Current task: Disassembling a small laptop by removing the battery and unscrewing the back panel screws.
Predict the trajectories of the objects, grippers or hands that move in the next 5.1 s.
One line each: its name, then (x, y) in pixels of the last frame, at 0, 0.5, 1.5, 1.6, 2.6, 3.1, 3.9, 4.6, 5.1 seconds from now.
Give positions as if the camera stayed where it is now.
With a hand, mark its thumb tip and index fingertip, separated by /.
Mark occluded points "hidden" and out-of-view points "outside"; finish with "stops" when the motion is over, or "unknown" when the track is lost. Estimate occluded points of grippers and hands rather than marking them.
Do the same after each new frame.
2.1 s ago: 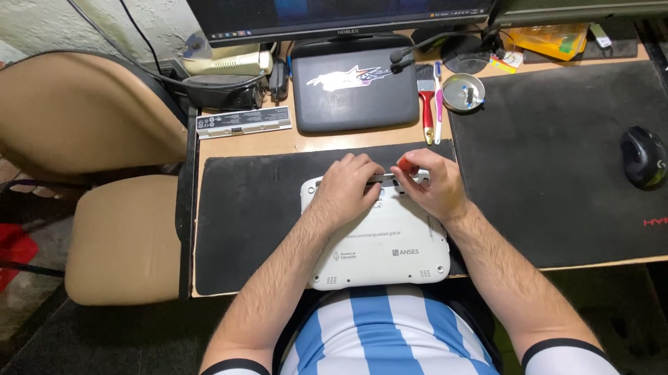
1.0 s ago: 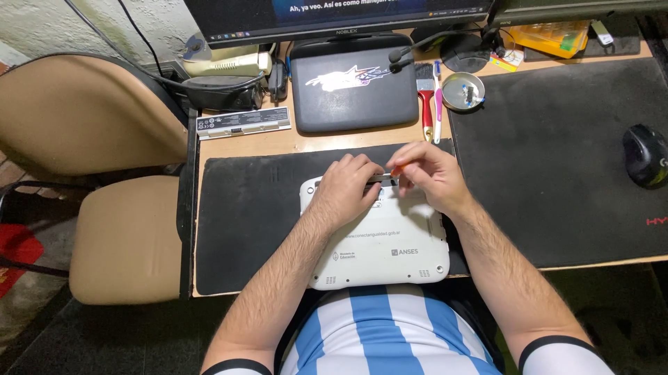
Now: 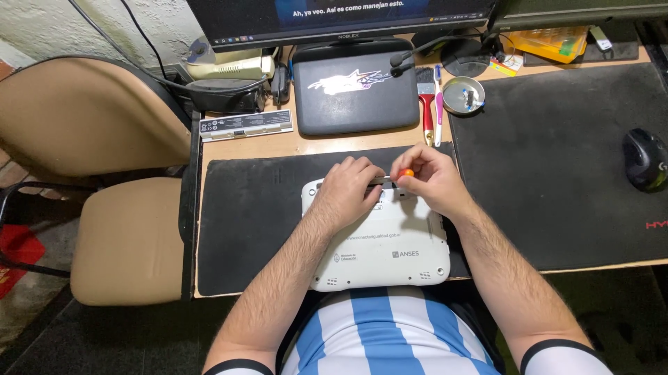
orange and red screwdriver: (404, 175) (402, 178) (403, 164) (405, 162) (394, 165) (391, 159) (402, 161) (492, 136) (495, 134)
round metal parts tin: (463, 96) (463, 96) (463, 96) (463, 96) (465, 95) (467, 147) (460, 166) stops
left hand: (380, 188)/(380, 177) (379, 188)/(379, 178) (379, 188)/(379, 177) (378, 188)/(379, 176) (385, 182)/(381, 178) (383, 178)/(379, 175) (387, 181)/(383, 175) (342, 161)/(340, 160) (319, 173)/(319, 173)
right hand: (393, 181)/(402, 167) (398, 176)/(396, 175) (403, 163)/(394, 153) (408, 161)/(397, 151) (463, 115)/(463, 111) (466, 169)/(467, 165) (395, 166)/(392, 157) (469, 146)/(480, 137) (473, 139)/(478, 140)

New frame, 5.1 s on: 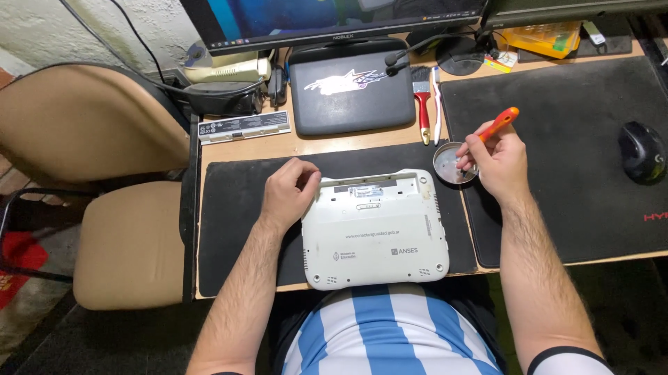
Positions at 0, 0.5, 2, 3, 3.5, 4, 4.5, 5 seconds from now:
orange and red screwdriver: (491, 130) (372, 161) (341, 179) (345, 175) (345, 175) (348, 176) (347, 178) (378, 160)
right hand: (469, 135)/(474, 136) (362, 177)/(360, 133) (333, 183)/(328, 174) (347, 170)/(333, 174) (351, 166)/(333, 159) (349, 175)/(349, 163) (339, 193)/(336, 168) (378, 155)/(369, 154)

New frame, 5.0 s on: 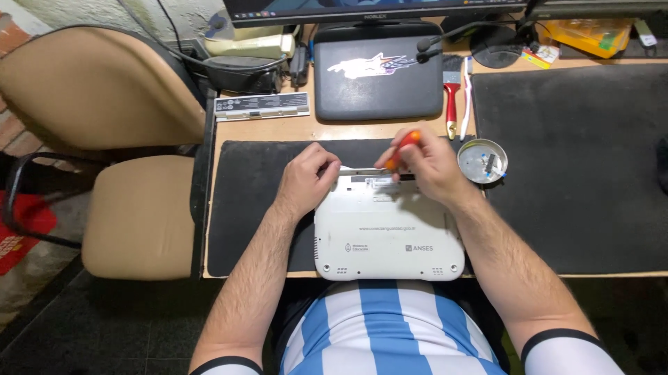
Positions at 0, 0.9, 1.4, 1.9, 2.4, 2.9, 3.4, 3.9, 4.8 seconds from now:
orange and red screwdriver: (402, 152) (520, 136) (449, 162) (449, 162) (448, 162) (445, 170) (450, 166) stops
right hand: (403, 147)/(392, 145) (503, 137)/(506, 139) (435, 167)/(451, 142) (435, 166)/(451, 145) (455, 159)/(449, 145) (453, 156)/(456, 150) (453, 162)/(448, 153) (456, 154)/(447, 150) (466, 144)/(440, 149)

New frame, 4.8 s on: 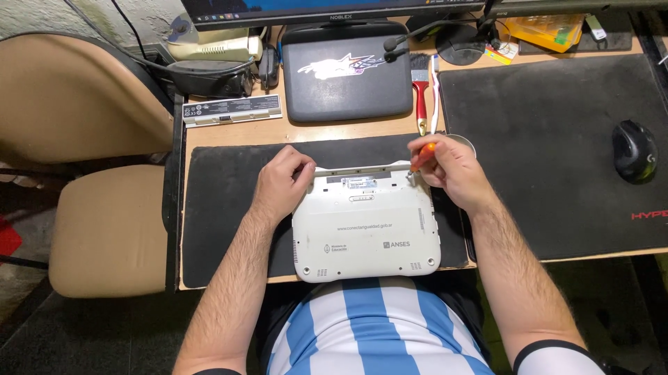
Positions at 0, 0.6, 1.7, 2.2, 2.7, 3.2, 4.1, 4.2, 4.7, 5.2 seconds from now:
orange and red screwdriver: (422, 157) (422, 157) (491, 127) (453, 141) (332, 153) (318, 159) (307, 171) (305, 173) (309, 163) (316, 163)
left hand: (312, 163)/(313, 167) (312, 163)/(313, 167) (311, 164)/(312, 168) (312, 164)/(313, 168) (306, 158)/(309, 164) (304, 159)/(307, 168) (303, 164)/(301, 171) stops
right hand: (438, 140)/(413, 146) (416, 161)/(420, 144) (481, 124)/(484, 125) (437, 136)/(428, 158) (326, 167)/(324, 147) (313, 174)/(315, 155) (302, 181)/(297, 165) (299, 181)/(295, 167) (307, 165)/(289, 153) (310, 162)/(303, 153)

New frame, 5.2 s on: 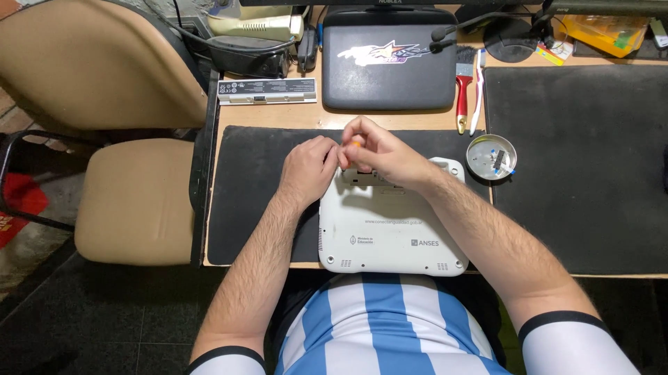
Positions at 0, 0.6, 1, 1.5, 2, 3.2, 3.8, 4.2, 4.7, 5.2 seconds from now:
left hand: (336, 148)/(335, 161) (333, 149)/(331, 159) (334, 151)/(332, 159) (333, 151)/(332, 158) (334, 151)/(332, 158) (334, 149)/(334, 158) (335, 149)/(334, 157) (335, 150)/(334, 157) (333, 151)/(341, 151) (346, 173)/(347, 133)
right hand: (346, 150)/(339, 140) (346, 149)/(330, 151) (345, 149)/(333, 156) (349, 140)/(332, 150) (343, 147)/(332, 160) (345, 148)/(335, 142) (345, 149)/(335, 143) (346, 149)/(336, 144) (339, 159)/(338, 146) (349, 145)/(335, 139)

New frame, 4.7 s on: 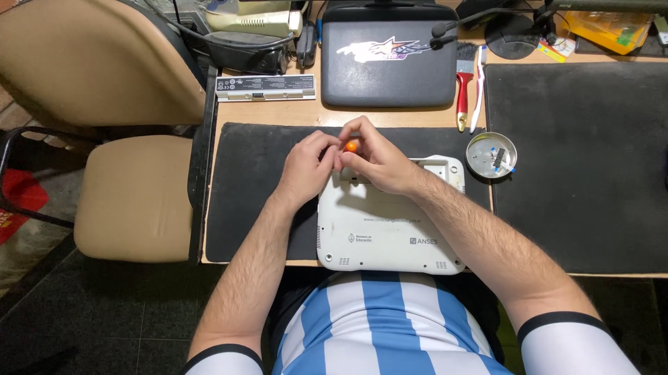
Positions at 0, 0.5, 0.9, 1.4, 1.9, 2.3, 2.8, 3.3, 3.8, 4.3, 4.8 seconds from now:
orange and red screwdriver: (350, 149) (340, 153) (344, 152) (342, 156) (340, 151) (343, 148) (354, 142) (376, 175) (352, 176) stops
left hand: (333, 148)/(341, 148) (346, 170)/(347, 130) (342, 168)/(344, 131) (348, 167)/(344, 133) (340, 171)/(343, 126) (337, 170)/(347, 128) (323, 149)/(336, 142) (335, 156)/(338, 152) stops
right hand: (338, 156)/(338, 143) (349, 142)/(334, 136) (346, 139)/(335, 133) (336, 160)/(330, 148) (343, 144)/(325, 140) (344, 139)/(324, 132) (347, 141)/(343, 138) (364, 184)/(361, 175) (363, 177)/(359, 177) (360, 175)/(361, 174) (357, 175)/(356, 173)

